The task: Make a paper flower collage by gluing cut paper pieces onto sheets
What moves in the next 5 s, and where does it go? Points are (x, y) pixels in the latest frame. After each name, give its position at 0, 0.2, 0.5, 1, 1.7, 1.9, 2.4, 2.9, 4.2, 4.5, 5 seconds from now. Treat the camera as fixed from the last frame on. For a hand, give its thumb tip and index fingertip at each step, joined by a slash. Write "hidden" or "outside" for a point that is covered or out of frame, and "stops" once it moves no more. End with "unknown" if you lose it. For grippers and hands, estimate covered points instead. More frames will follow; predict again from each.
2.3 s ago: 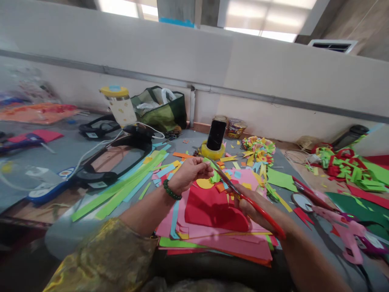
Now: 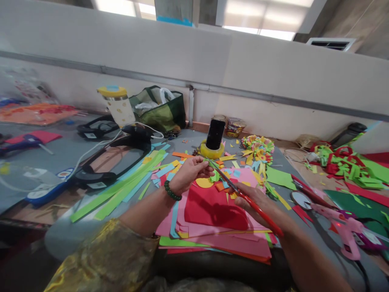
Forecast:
red and yellow handled scissors: (239, 192) (239, 192) (276, 197) (301, 223) (304, 220) stops
small green paper piece: (208, 162) (208, 162) (212, 163) (226, 175) (227, 178) (228, 180) (229, 183) (228, 183) (229, 186) (253, 171) (253, 159)
left hand: (211, 162)/(208, 164) (212, 161)/(207, 165) (216, 161)/(209, 165) (226, 174)/(221, 178) (232, 182)/(225, 184) (229, 187)/(228, 179) (234, 191)/(230, 192) (233, 185)/(222, 189) (236, 189)/(226, 188) (231, 180)/(221, 179) (215, 174)/(214, 174)
right hand: (229, 198)/(227, 198) (228, 195)/(228, 198) (258, 195)/(257, 189) (301, 229)/(294, 216) (227, 180)/(227, 174) (229, 181)/(229, 176) (225, 180)/(226, 178) (228, 183)/(228, 174) (226, 183)/(228, 183) (246, 174)/(250, 173) (251, 161)/(248, 162)

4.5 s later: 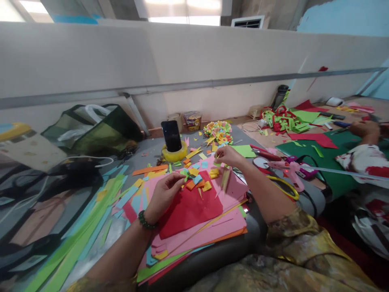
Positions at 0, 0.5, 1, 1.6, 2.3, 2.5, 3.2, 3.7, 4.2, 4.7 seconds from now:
small green paper piece: (216, 157) (213, 146) hidden hidden hidden hidden hidden hidden hidden hidden
small green paper piece: (184, 173) (184, 173) (181, 180) (174, 180) (181, 187) (182, 186) (182, 191) (184, 189) stops
left hand: (190, 179)/(186, 180) (179, 177)/(180, 177) (182, 185)/(183, 182) (180, 173)/(178, 185) (186, 181)/(187, 191) (188, 181)/(187, 192) (194, 183)/(189, 194) (193, 184)/(187, 194) (194, 184)/(188, 194) (195, 186)/(189, 192)
right hand: (211, 163)/(214, 160) (212, 149)/(210, 150) (183, 181)/(182, 182) (183, 180)/(181, 181) (188, 183)/(189, 182) (187, 180)/(189, 183) (185, 188)/(191, 187) (187, 188)/(195, 185) (188, 192)/(194, 185) (187, 188)/(192, 185)

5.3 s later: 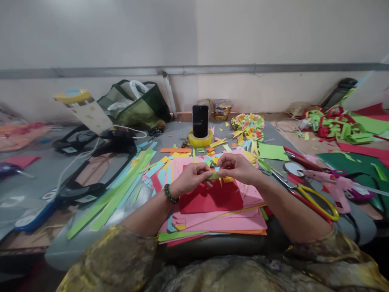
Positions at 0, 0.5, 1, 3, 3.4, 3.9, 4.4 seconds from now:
red and yellow handled scissors: (295, 188) (295, 188) (296, 191) hidden (242, 193) stops
small green paper piece: (215, 174) (209, 165) (208, 163) stops
left hand: (220, 174)/(211, 178) (219, 169)/(212, 172) (215, 165)/(208, 169) (212, 163)/(206, 169) (215, 165)/(209, 172) stops
right hand: (215, 175)/(218, 170) (213, 165)/(217, 165) (305, 196)/(298, 192) unknown

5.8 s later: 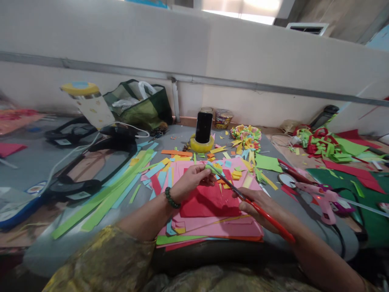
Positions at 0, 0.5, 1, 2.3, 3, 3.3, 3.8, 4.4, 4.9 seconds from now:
red and yellow handled scissors: (246, 199) (246, 197) (295, 203) (301, 198) stops
small green paper piece: (213, 169) (211, 167) (215, 168) (220, 175) (219, 173) (217, 170) (247, 155) (248, 151) hidden
left hand: (219, 171)/(213, 177) (219, 168)/(213, 177) (219, 170)/(215, 176) (222, 180)/(220, 178) (222, 174)/(213, 177) (225, 175)/(214, 178) (225, 173)/(214, 173) (208, 165)/(204, 166) (203, 175)/(202, 175)
right hand: (230, 201)/(230, 201) (231, 197)/(233, 201) (291, 204)/(286, 200) (222, 176)/(216, 169) (222, 171)/(218, 164) (218, 178)/(217, 164) (243, 160)/(242, 151) (247, 152)/(245, 151) (225, 163)/(222, 164)

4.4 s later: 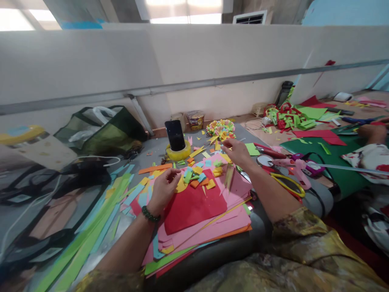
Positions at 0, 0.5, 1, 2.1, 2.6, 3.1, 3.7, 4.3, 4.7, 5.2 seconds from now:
red and yellow handled scissors: (271, 175) (271, 175) (271, 175) (271, 175) (269, 178) (268, 180) (259, 199) (235, 202) (237, 202) (258, 172)
small green paper piece: (188, 175) (188, 175) (188, 174) (188, 178) (190, 184) (197, 188) (195, 189) (198, 192) (198, 193) (192, 183)
left hand: (183, 173)/(181, 174) (186, 182)/(184, 183) (182, 178)/(185, 169) (191, 180)/(186, 179) (194, 182)/(187, 185) (201, 185)/(193, 189) (198, 185)/(192, 187) (198, 188)/(198, 192) (198, 189)/(197, 192) (196, 185)/(188, 184)
right hand: (221, 147)/(219, 146) (201, 164)/(200, 166) (194, 173)/(192, 171) (192, 174)/(191, 168) (231, 170)/(227, 167) (277, 187)/(273, 179) (258, 211)/(245, 187) (238, 223)/(224, 203) (236, 218)/(229, 205) (255, 175)/(251, 168)

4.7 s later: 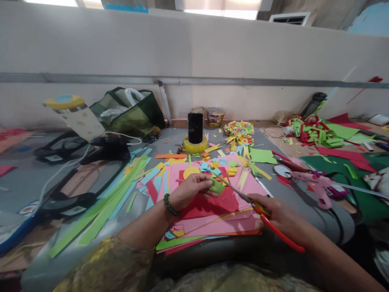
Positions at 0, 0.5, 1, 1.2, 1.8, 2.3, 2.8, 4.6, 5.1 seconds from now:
red and yellow handled scissors: (254, 204) (278, 180) (279, 187) (284, 187) (284, 187) (284, 187) (284, 187) hidden (317, 189)
small green paper piece: (216, 187) (212, 176) (213, 176) (216, 177) (214, 178) (215, 184) (215, 186) (212, 176) (211, 175)
left hand: (219, 183)/(213, 186) (216, 178)/(205, 176) (216, 178)/(206, 175) (218, 181)/(210, 179) (220, 178)/(213, 186) (222, 182)/(213, 188) (222, 185)/(213, 190) (219, 179)/(210, 183) (217, 178)/(207, 181)
right hand: (250, 219)/(242, 206) (273, 183)/(269, 175) (280, 187)/(278, 182) (240, 170)/(234, 173) (214, 179)/(216, 180) (214, 183)/(218, 184) (214, 187)/(217, 184) unknown

